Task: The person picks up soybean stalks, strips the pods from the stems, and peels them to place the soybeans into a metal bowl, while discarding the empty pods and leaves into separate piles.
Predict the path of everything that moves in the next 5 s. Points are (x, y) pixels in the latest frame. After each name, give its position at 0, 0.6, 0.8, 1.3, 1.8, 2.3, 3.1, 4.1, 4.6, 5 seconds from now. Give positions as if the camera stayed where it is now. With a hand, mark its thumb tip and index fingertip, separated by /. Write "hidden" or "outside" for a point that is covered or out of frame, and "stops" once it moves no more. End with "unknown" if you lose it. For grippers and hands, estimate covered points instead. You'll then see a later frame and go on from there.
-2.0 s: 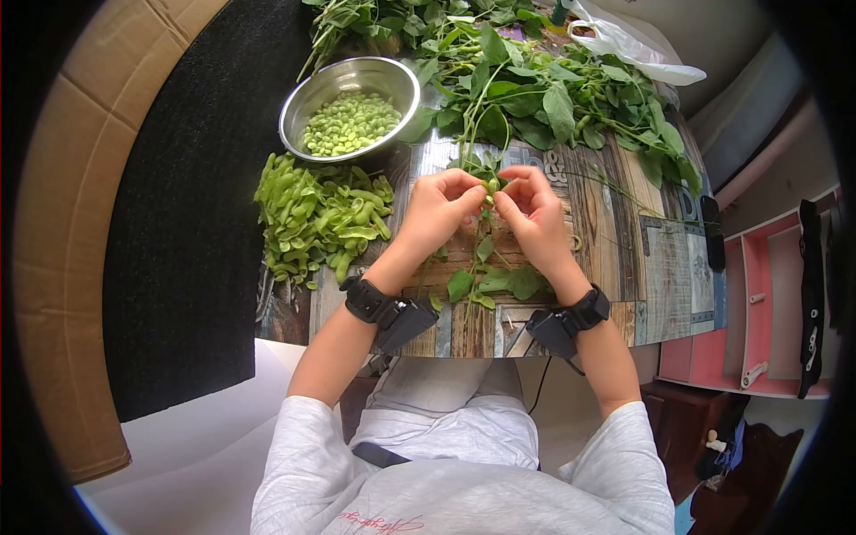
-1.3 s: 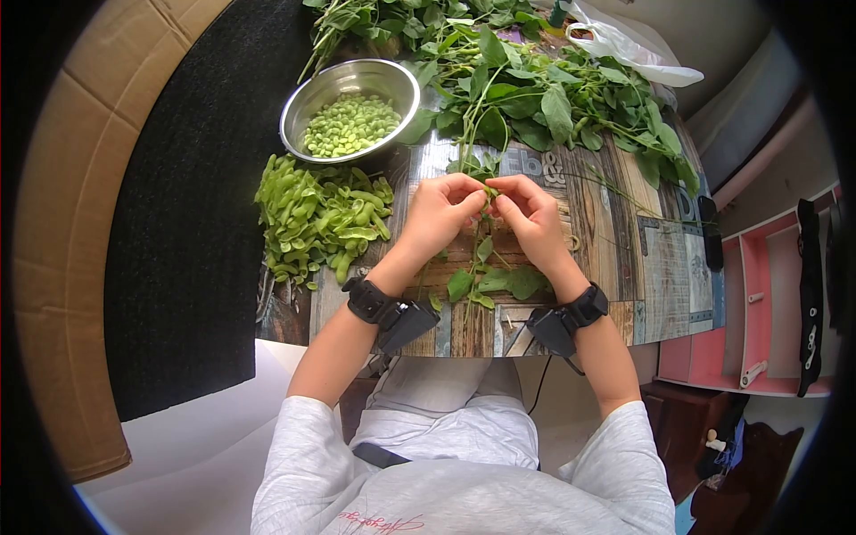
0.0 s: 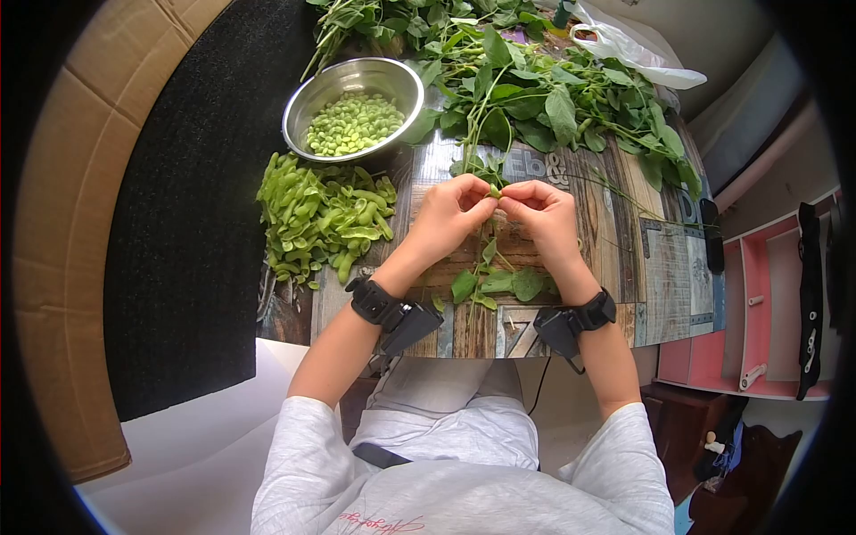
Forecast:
leafy soybean stalk: (469, 150) (469, 150) (469, 150) (469, 150) (469, 150) (469, 150) (468, 148) (396, 30) (411, 37) (414, 48)
green soybean pod: (494, 193) (492, 196) (495, 197) (456, 171) hidden hidden hidden hidden hidden hidden
shelled soybean: hidden hidden (499, 197) (509, 164) hidden hidden hidden hidden hidden hidden
left hand: (492, 202)/(492, 195) (485, 202)/(484, 195) (488, 204)/(489, 196) (446, 174)/(447, 169) (317, 195)/(315, 181) (336, 200)/(327, 200) (421, 281)/(415, 277) (255, 168)/(267, 182) (268, 163)/(281, 183) (278, 169)/(291, 190)
right hand: (502, 199)/(503, 193) (496, 204)/(493, 185) (501, 200)/(494, 189) (507, 171)/(506, 161) (366, 102)/(350, 81) (575, 141)/(563, 134) (561, 177)/(550, 166) (572, 176)/(562, 166) (570, 177)/(558, 169) (565, 179)/(554, 171)

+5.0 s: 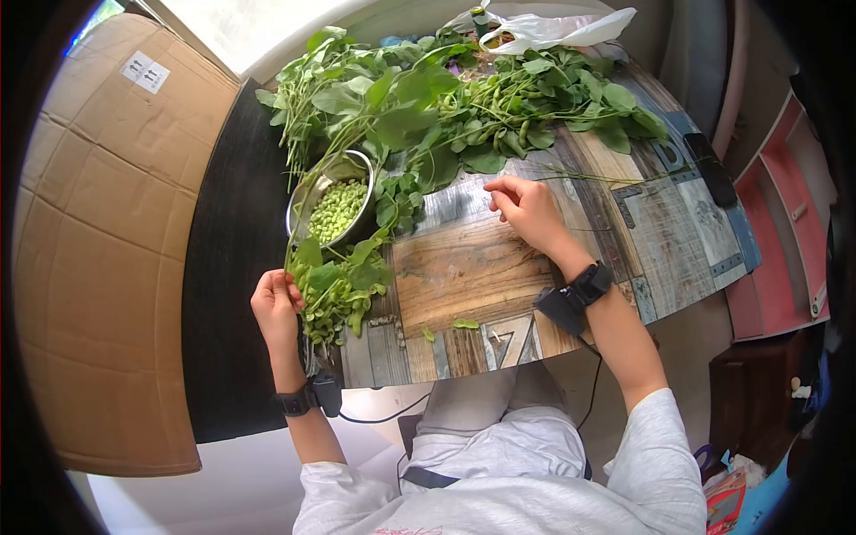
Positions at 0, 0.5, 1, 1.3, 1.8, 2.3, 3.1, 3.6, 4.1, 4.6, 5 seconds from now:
leafy soybean stalk: (342, 144) (419, 171) (458, 192) (463, 196) (471, 199) (489, 188) (484, 195) (486, 186) (484, 196) (480, 197) (457, 198)
green soybean pod: hidden hidden hidden hidden hidden hidden hidden (490, 191) (498, 180) (492, 178) (467, 212)
left hand: (277, 268)/(291, 279) (326, 284)/(336, 293) (352, 295)/(360, 301) (354, 297)/(361, 303) (373, 311)/(371, 303) (469, 237)/(481, 219) (479, 184)/(484, 173) (484, 198)/(480, 191) (488, 178)/(488, 182) (474, 189)/(475, 170) (462, 223)/(460, 216)
right hand: (497, 194)/(488, 191) (495, 181)/(495, 178) (500, 171)/(514, 170) (501, 171)/(510, 172) (509, 172)/(513, 168) (505, 180)/(499, 169) (497, 186)/(492, 178) (500, 196)/(502, 195) (509, 184)/(505, 179) (497, 183)/(495, 174) (471, 217)/(468, 203)

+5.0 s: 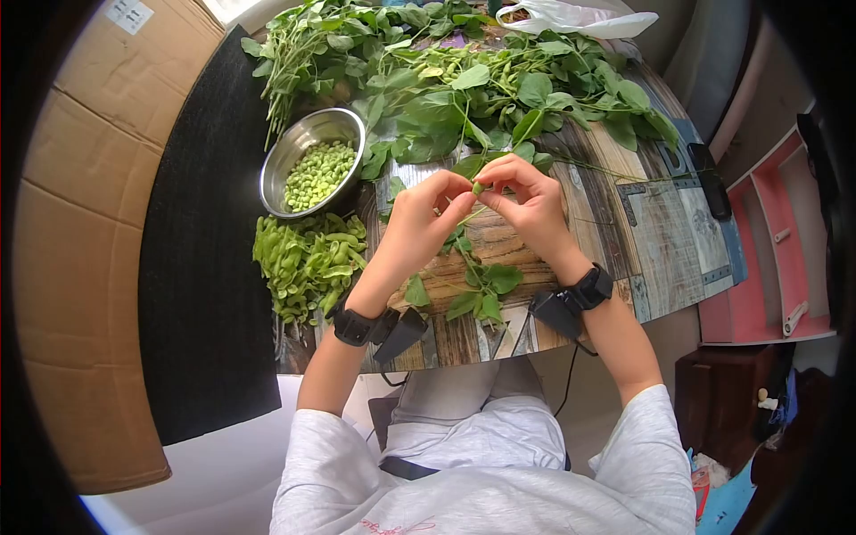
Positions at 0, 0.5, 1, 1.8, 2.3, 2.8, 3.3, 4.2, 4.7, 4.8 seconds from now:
green soybean pod: (477, 189) (456, 202) (456, 211) (454, 212) stops
left hand: (471, 200)/(468, 192) (448, 210)/(447, 202) (448, 216)/(449, 210) (452, 220)/(449, 219) (449, 221)/(445, 220) (446, 223)/(447, 216) (447, 225)/(445, 224) (446, 217)/(443, 222) (444, 217)/(443, 210) (444, 218)/(443, 211)
right hand: (482, 194)/(481, 179) (465, 210)/(464, 200) (462, 214)/(459, 207) (463, 218)/(455, 209) (463, 222)/(459, 211) (458, 230)/(453, 213) (457, 230)/(456, 212) (456, 226)/(453, 207) stops

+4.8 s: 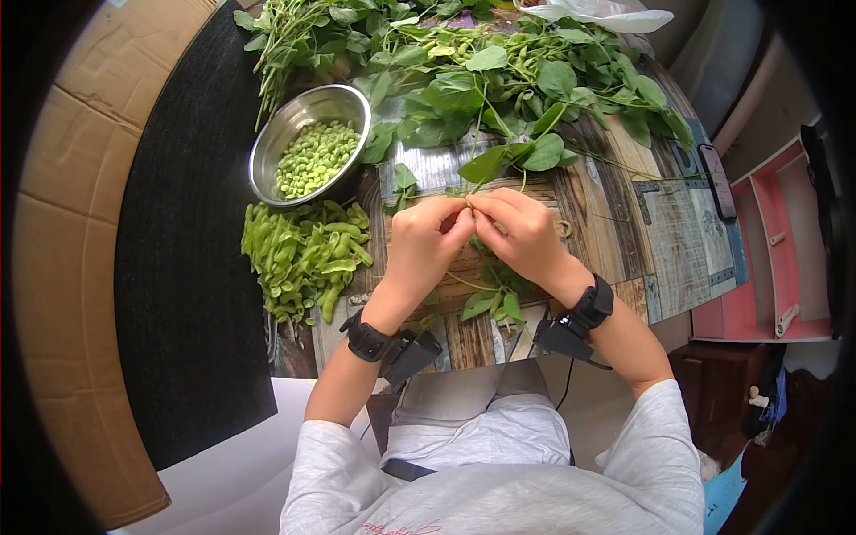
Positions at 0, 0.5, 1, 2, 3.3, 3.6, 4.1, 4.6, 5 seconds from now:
left hand: (464, 210)/(462, 202) (464, 216)/(466, 210) (460, 205)/(460, 200) (460, 213)/(462, 201) (463, 210)/(467, 209) (458, 208)/(470, 217) (447, 194)/(456, 193) (454, 203)/(462, 203) (456, 207)/(460, 211)

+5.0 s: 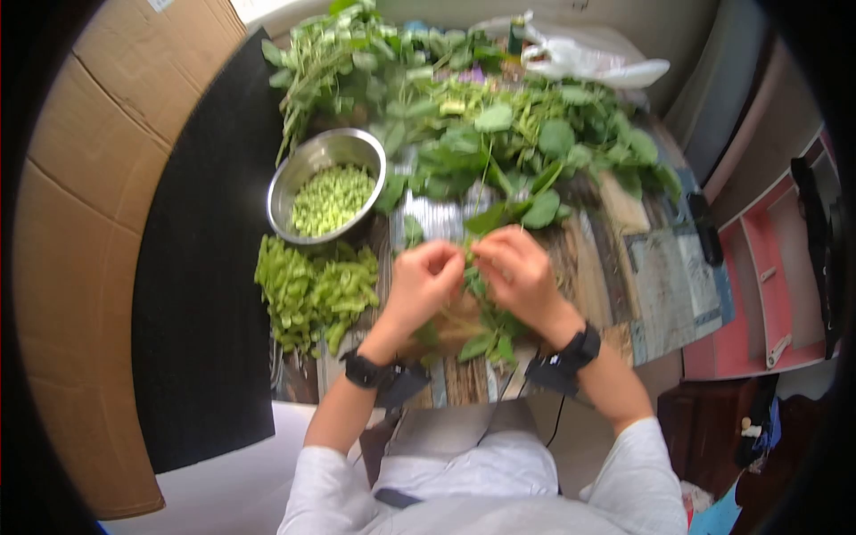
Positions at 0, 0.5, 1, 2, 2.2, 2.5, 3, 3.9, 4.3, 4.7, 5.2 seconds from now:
leafy soybean stalk: (500, 218) (500, 218) (500, 218) (500, 218) (500, 218) (500, 218) (500, 218) (504, 218) outside outside outside
green soybean pod: (468, 250) (465, 259) (467, 262) (458, 248) (455, 247) (453, 246) (316, 258) hidden hidden hidden hidden
left hand: (460, 257)/(464, 262) (460, 267)/(459, 266) (468, 275)/(461, 278) (451, 260)/(451, 260) (447, 259)/(450, 261) (444, 254)/(444, 255) (307, 264)/(307, 272) (347, 304)/(339, 301) (201, 65)/(208, 97) outside outside
right hand: (482, 258)/(480, 246) (476, 268)/(476, 254) (473, 269)/(472, 257) (469, 185)/(457, 174) (353, 153)/(327, 128) (469, 200)/(431, 195) (572, 314)/(559, 309) (576, 316)/(573, 304) stops

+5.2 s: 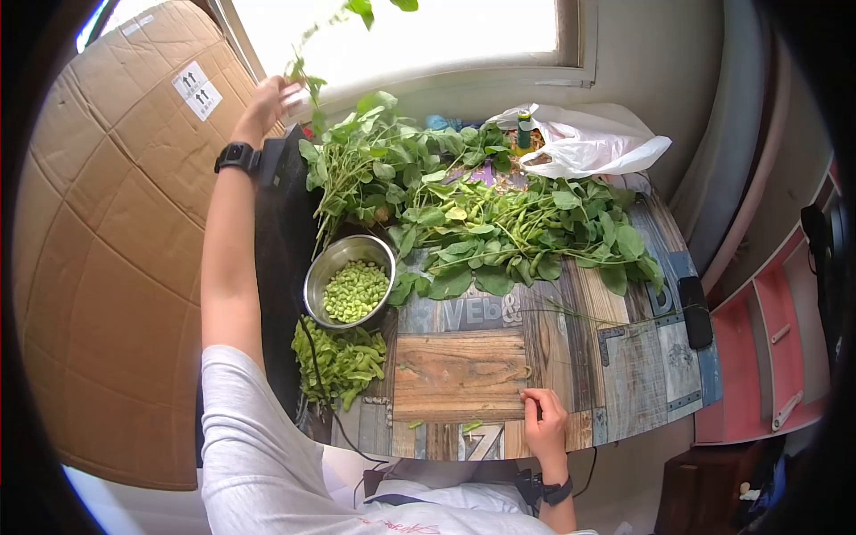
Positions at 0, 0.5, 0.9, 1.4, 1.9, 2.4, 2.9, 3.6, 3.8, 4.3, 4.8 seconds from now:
leafy soybean stalk: (350, 11) (365, 154) (392, 161) (392, 161) (392, 161) (392, 161) (392, 161) (392, 161) (392, 161) hidden hidden
soybean stalk with many pods: hidden hidden (533, 232) (533, 232) (523, 211) (530, 168) (512, 83) (513, 265) (503, 277) (479, 293) (479, 302)
left hand: (279, 78)/(289, 82) (307, 193)/(300, 199) (350, 174)/(353, 176) (454, 268)/(453, 258) (445, 200)/(437, 208) (434, 149)/(442, 166) (424, 130)/(440, 147) (427, 340)/(438, 354) (431, 345)/(442, 360) (417, 385)/(409, 375) (400, 413)/(395, 408)
right hand: (533, 399)/(530, 394) (529, 401)/(526, 397) (529, 400)/(527, 395) (530, 399)/(527, 395) (531, 400)/(528, 396) (530, 400)/(528, 396) (531, 400)/(528, 395) (527, 361)/(526, 349) (505, 319)/(505, 308) (476, 320)/(481, 314) (472, 400)/(477, 392)

